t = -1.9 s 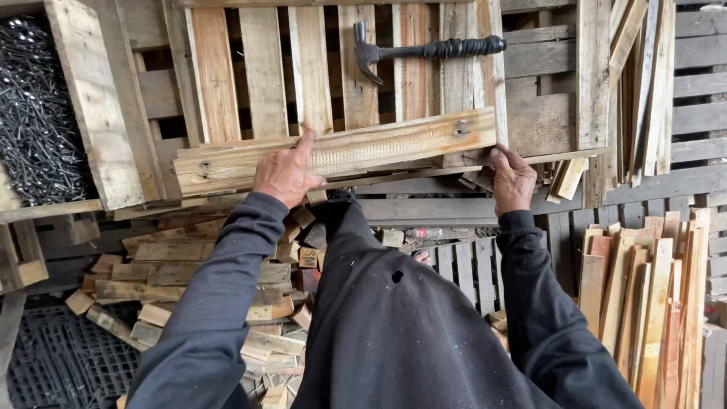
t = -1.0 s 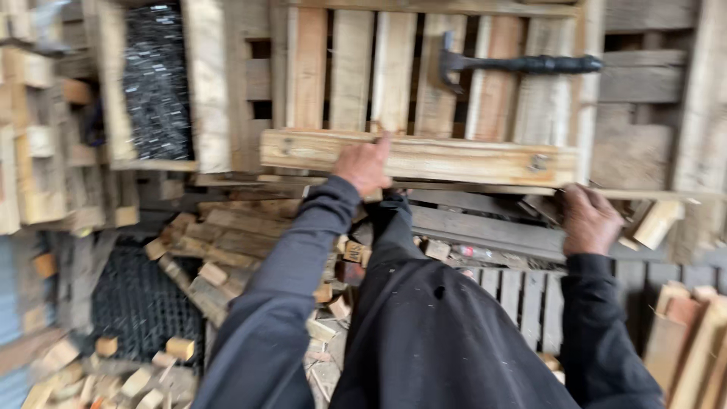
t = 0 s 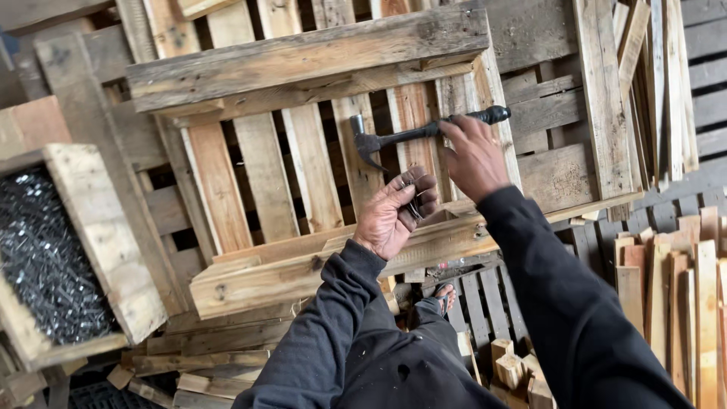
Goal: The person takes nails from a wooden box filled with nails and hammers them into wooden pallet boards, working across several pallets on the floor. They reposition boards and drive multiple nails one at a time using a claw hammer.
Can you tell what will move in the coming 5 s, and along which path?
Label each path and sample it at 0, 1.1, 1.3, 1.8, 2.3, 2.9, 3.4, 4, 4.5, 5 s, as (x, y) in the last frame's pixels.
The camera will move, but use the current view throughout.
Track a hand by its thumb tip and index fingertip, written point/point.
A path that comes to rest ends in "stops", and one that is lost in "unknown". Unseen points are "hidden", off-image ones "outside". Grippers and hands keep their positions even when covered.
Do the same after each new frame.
claw hammer with black handle: (423, 132) (539, 318) (519, 324) (555, 321) (595, 330) (550, 319) (532, 322) (668, 289) (723, 340) (724, 349)
small bunch of steel nails: (413, 204) (468, 256) (476, 227) (486, 233) (476, 225) hidden hidden (450, 206) stops
left hand: (406, 186)/(417, 174) (481, 240)/(478, 242) (495, 234)/(490, 229) (502, 238)/(502, 230) (491, 224)/(493, 217) (481, 259)/(464, 208) (475, 254)/(464, 208) (453, 204)/(455, 197) (453, 198)/(453, 184) (455, 200)/(452, 196)
right hand: (452, 151)/(449, 131) (511, 368)/(514, 363) (500, 372)/(506, 365) (528, 368)/(525, 365) (557, 377)/(543, 368) (535, 356)/(523, 360) (529, 363)/(517, 368) (630, 352)/(599, 348) (685, 358)/(662, 352) (695, 378)/(669, 372)

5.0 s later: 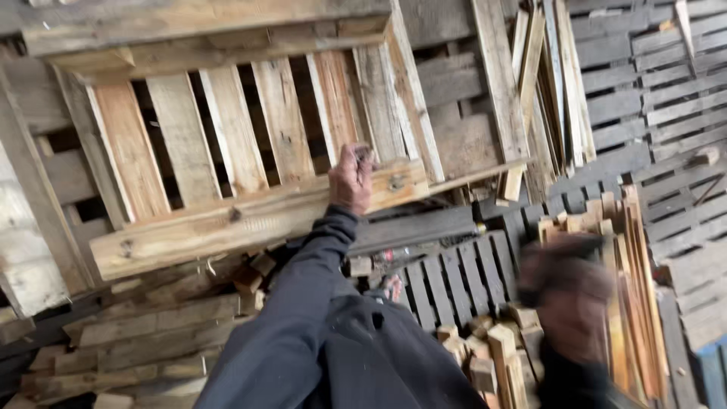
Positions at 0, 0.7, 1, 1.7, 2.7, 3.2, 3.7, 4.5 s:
claw hammer with black handle: (574, 248) (451, 225) (439, 225) (427, 231) (463, 195) (457, 189) (430, 221) (288, 198)
small bunch of steel nails: (362, 155) (362, 172) (359, 185) (372, 175) (329, 127) hidden hidden (155, 262)
left hand: (368, 153)/(366, 151) (351, 147)/(357, 154) (357, 159)/(363, 170) (384, 175)/(383, 167) (334, 134)/(333, 123) (328, 133)/(327, 129) (331, 126)/(330, 112) (120, 254)/(141, 256)
right hand: (557, 276)/(542, 280) (435, 255)/(435, 263) (436, 263)/(432, 275) (424, 261)/(424, 273) (466, 244)/(460, 256) (478, 243)/(468, 257) (438, 263)/(438, 275) (311, 214)/(328, 218)

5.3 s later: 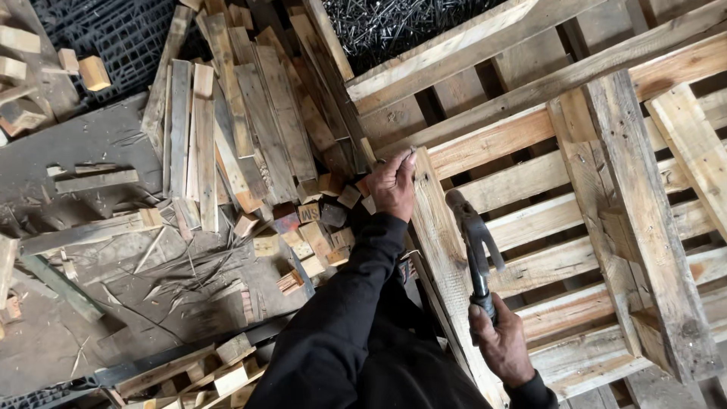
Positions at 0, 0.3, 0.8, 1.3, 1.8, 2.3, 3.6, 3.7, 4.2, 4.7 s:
claw hammer with black handle: (477, 267) (474, 248) (506, 214) (496, 244) (484, 234) (494, 183) (592, 229) (468, 196) (476, 209) (465, 259)
small bunch of steel nails: (407, 160) hidden hidden hidden hidden hidden hidden hidden (375, 215) (380, 217)
left hand: (413, 158)/(411, 151) (416, 160)/(415, 152) (405, 170)/(396, 157) (419, 202)/(402, 185) (416, 206)/(408, 187) (410, 200)/(390, 183) (414, 198)/(402, 227) (414, 192)/(407, 220) (358, 199)/(377, 199) (373, 200)/(381, 187)
right hand: (473, 305)/(470, 312) (475, 292)/(468, 298) (496, 268)/(486, 272) (494, 275)/(471, 303) (490, 268)/(473, 290) (499, 237)/(493, 238) (525, 229)/(514, 233) (479, 221)/(481, 236) (481, 246)/(487, 265) (471, 295)/(472, 310)

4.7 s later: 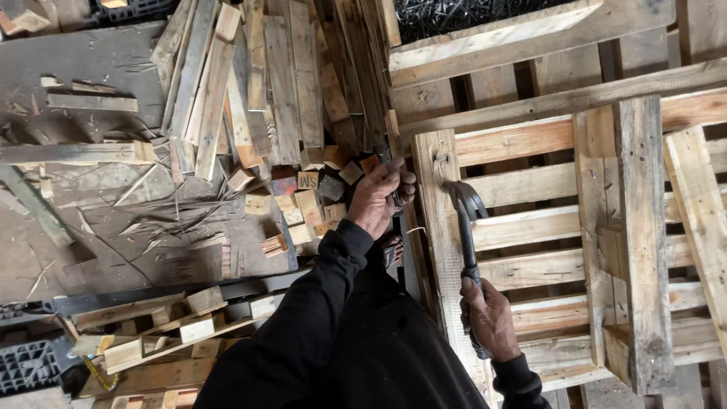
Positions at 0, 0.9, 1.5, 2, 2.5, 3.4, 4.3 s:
claw hammer with black handle: (468, 250) (479, 244) (490, 231) (642, 188) outside (517, 183) (488, 212)
small bunch of steel nails: (396, 193) (424, 163) (429, 168) hidden hidden hidden hidden
left hand: (394, 174)/(403, 164) (429, 163)/(430, 158) (426, 172)/(427, 162) (412, 201)/(422, 206) (413, 197)/(422, 202) (409, 196)/(419, 202) (410, 191)/(418, 200)
right hand: (468, 284)/(464, 299) (476, 274)/(472, 293) (490, 279)/(481, 278) (556, 287)/(535, 272) (681, 255)/(662, 266) (529, 233)/(522, 244) (495, 253)/(490, 266)

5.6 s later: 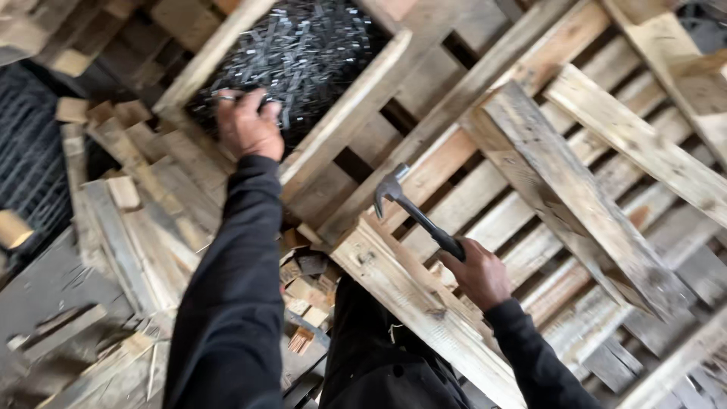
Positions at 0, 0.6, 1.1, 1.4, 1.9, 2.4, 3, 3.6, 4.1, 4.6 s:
claw hammer with black handle: (420, 220) (414, 216) (472, 264) (516, 400) outside outside outside outside outside outside
small bunch of steel nails: hidden (252, 106) (457, 226) (500, 305) (455, 366) (404, 348) (444, 307) (436, 311) (422, 272) (447, 330)
left hand: (279, 109)/(265, 95) (236, 87)/(240, 93) (450, 204)/(453, 209) (513, 279)/(508, 288) (462, 362)/(466, 365) (415, 335)/(413, 338) (449, 312)/(447, 307) (445, 309)/(442, 310) (433, 273)/(430, 280) (459, 339)/(458, 331)
right hand: (441, 259)/(454, 246) (429, 247)/(444, 234) (484, 306)/(478, 309) outside outside outside outside outside outside outside

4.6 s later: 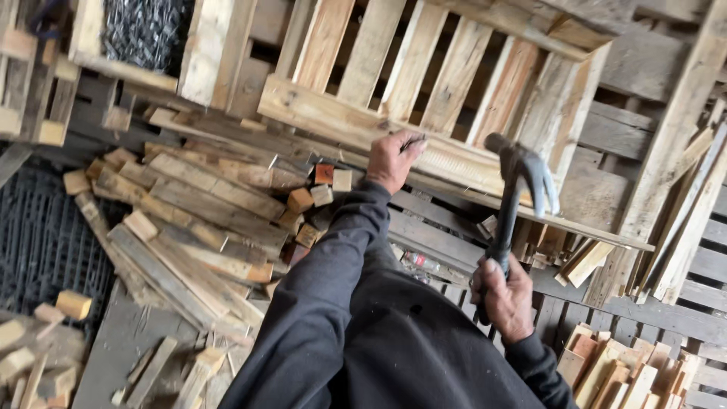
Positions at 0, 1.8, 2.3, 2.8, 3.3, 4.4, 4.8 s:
claw hammer with black handle: (507, 216) (699, 189) (513, 162) (482, 186) (477, 200) (454, 173) (634, 204)
small bunch of steel nails: (411, 142) (388, 79) (371, 71) (372, 132) (373, 127) (343, 82) (338, 79)
left hand: (424, 142)/(423, 139) (388, 69)/(385, 66) (371, 58)/(373, 59) (357, 109)/(367, 115) (379, 128)/(380, 123) (348, 68)/(349, 70) (345, 71)/(345, 73)
right hand: (487, 261)/(483, 267) (686, 183)/(655, 186) (503, 227)/(494, 229) (486, 230)/(476, 237) (475, 239)/(473, 250) (453, 207)/(460, 225) (518, 190)/(507, 172)

